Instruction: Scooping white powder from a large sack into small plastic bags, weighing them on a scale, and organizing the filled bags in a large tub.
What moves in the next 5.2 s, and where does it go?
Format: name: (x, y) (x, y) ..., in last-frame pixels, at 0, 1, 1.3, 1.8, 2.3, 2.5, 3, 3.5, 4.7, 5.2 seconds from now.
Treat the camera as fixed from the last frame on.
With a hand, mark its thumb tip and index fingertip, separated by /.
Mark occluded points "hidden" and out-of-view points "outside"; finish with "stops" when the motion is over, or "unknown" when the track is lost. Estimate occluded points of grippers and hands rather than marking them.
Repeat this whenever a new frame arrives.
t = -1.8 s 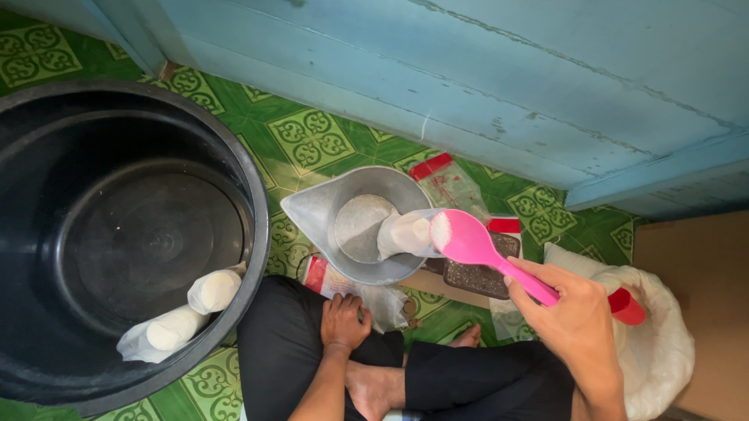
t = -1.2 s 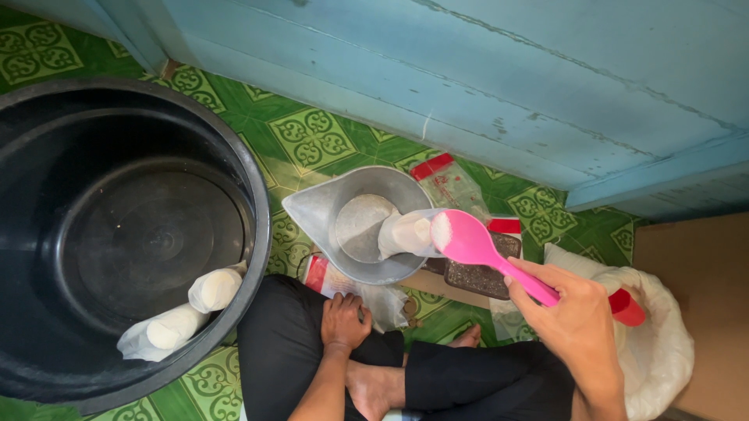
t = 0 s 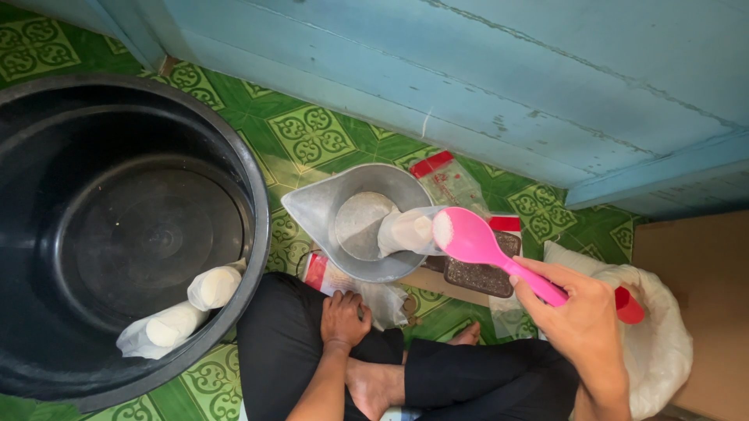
pink plastic spoon: (495, 255) (497, 255) (498, 256) (508, 261) (546, 277) (547, 275) (507, 253) (501, 253) (515, 256) (592, 291)
right hand: (520, 286)/(524, 261) (522, 287)/(527, 262) (523, 287)/(527, 262) (535, 293)/(539, 271) (573, 311)/(577, 288) (575, 308)/(579, 285) (532, 286)/(535, 258) (525, 286)/(529, 260) (542, 288)/(545, 264) (621, 330)/(625, 309)

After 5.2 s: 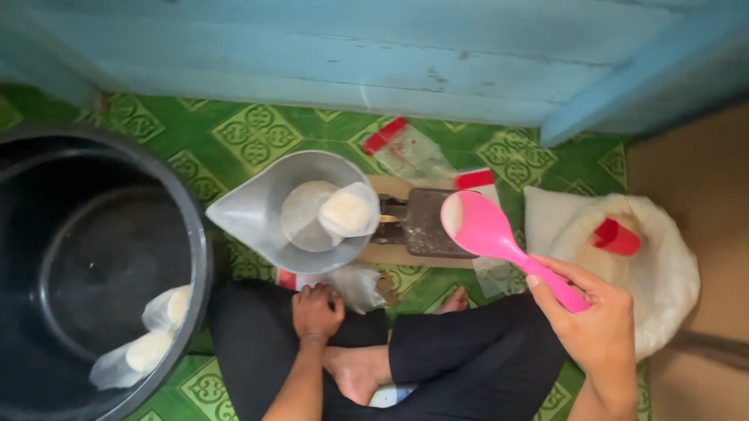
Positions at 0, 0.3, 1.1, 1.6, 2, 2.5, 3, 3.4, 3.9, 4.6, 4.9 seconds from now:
pink plastic spoon: (509, 249) (616, 285) (625, 289) (610, 279) (618, 313) stops
clear plastic bag of white powder: (348, 213) (348, 213) (348, 213) (348, 213) (348, 213) (340, 230) (354, 227) (357, 226) (356, 223) (340, 218) (332, 222)
left hand: (334, 296)/(331, 291) (339, 295)/(335, 289) (325, 291)/(325, 289) (345, 300)/(340, 298) (391, 348)/(391, 352) (295, 252)/(300, 229) (310, 255)/(311, 240) (313, 251)/(307, 248) (310, 247)/(304, 243) (290, 245)/(282, 245) (262, 271)/(244, 273)
right hand: (537, 286)/(541, 262) (639, 323)/(643, 304) (630, 307)/(623, 299) (615, 288)/(626, 275) (468, 263)/(464, 243) (362, 210)/(376, 175) (349, 223)/(352, 198) (350, 216)/(349, 202) (346, 208)/(348, 203) (339, 204)/(340, 201) (335, 234)/(328, 231)

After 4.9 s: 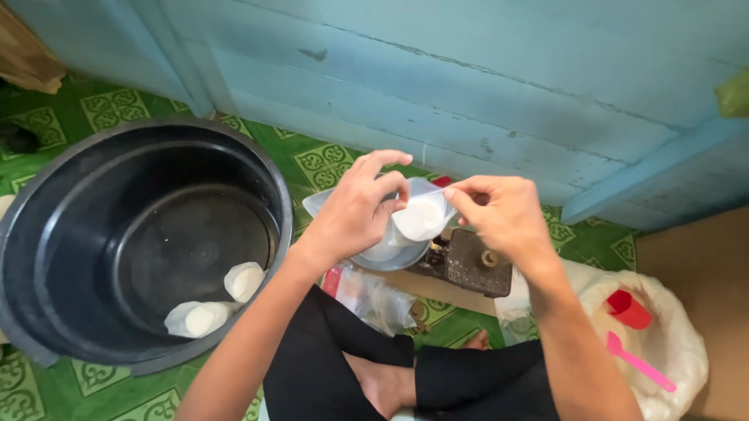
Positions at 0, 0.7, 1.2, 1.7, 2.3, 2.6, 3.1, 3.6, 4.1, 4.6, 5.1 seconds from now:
clear plastic bag of white powder: (419, 216) (452, 272) (452, 276) (462, 277) (442, 292) (419, 295) (383, 330) (342, 399) outside outside (210, 312)
left hand: (409, 204)/(398, 202) (488, 348)/(458, 277) (496, 377)/(470, 293) (436, 377)/(440, 314) (442, 397)/(430, 317) (433, 387)/(408, 319) outside/(360, 361) outside outside outside (178, 390)/(162, 392)
right hand: (455, 197)/(447, 197) (539, 276)/(517, 249) (472, 352)/(460, 303) (475, 353)/(460, 322) (450, 357)/(439, 326) (423, 363)/(409, 324) (407, 392)/(400, 320) outside outside outside (123, 341)/(94, 343)

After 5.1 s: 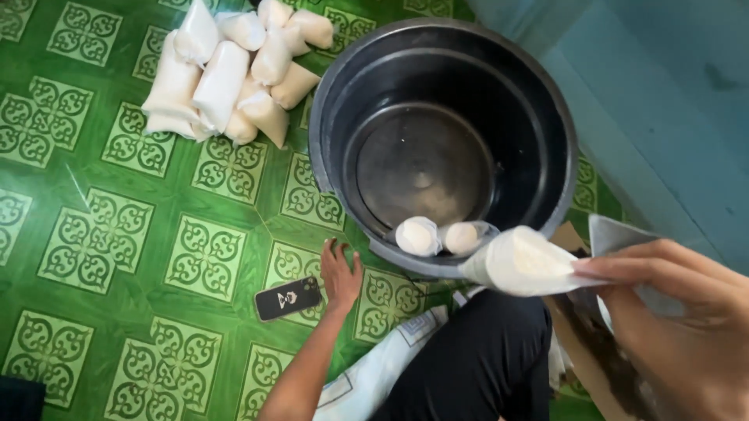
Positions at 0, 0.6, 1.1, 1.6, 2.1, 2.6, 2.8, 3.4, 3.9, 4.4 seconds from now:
clear plastic bag of white powder: (524, 263) (395, 146) (361, 183) (367, 205) (370, 205) (369, 197) (368, 198) (368, 204) stops
left hand: (357, 255)/(346, 247) (358, 255)/(344, 245) (358, 258)/(344, 245) (359, 260)/(345, 245) (359, 267)/(345, 248) (359, 267)/(346, 248) (360, 268)/(346, 249) (360, 271)/(345, 249) (361, 270)/(346, 251) (359, 265)/(349, 247)
right hand: (607, 290)/(586, 272) (407, 138)/(402, 131) (370, 177)/(363, 176) (378, 207)/(373, 208) (378, 208)/(377, 199) (384, 198)/(380, 191) (381, 199)/(377, 194) (379, 205)/(378, 203) (374, 218)/(380, 195) (364, 190)/(363, 197)

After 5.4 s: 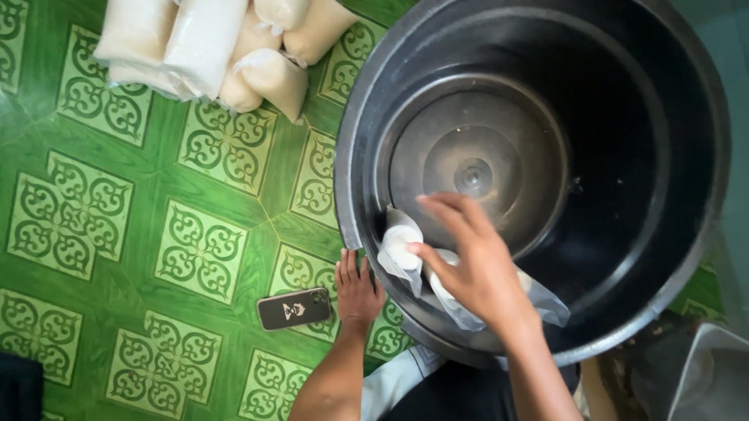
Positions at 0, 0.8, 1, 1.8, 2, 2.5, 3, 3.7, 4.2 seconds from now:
empty clear plastic bag: hidden hidden hidden hidden hidden hidden (583, 420) outside outside
left hand: (375, 278)/(366, 257) (370, 276)/(357, 255) (444, 398)/(441, 394) outside outside outside outside outside outside
right hand: (410, 249)/(419, 200) outside outside outside outside outside outside outside outside

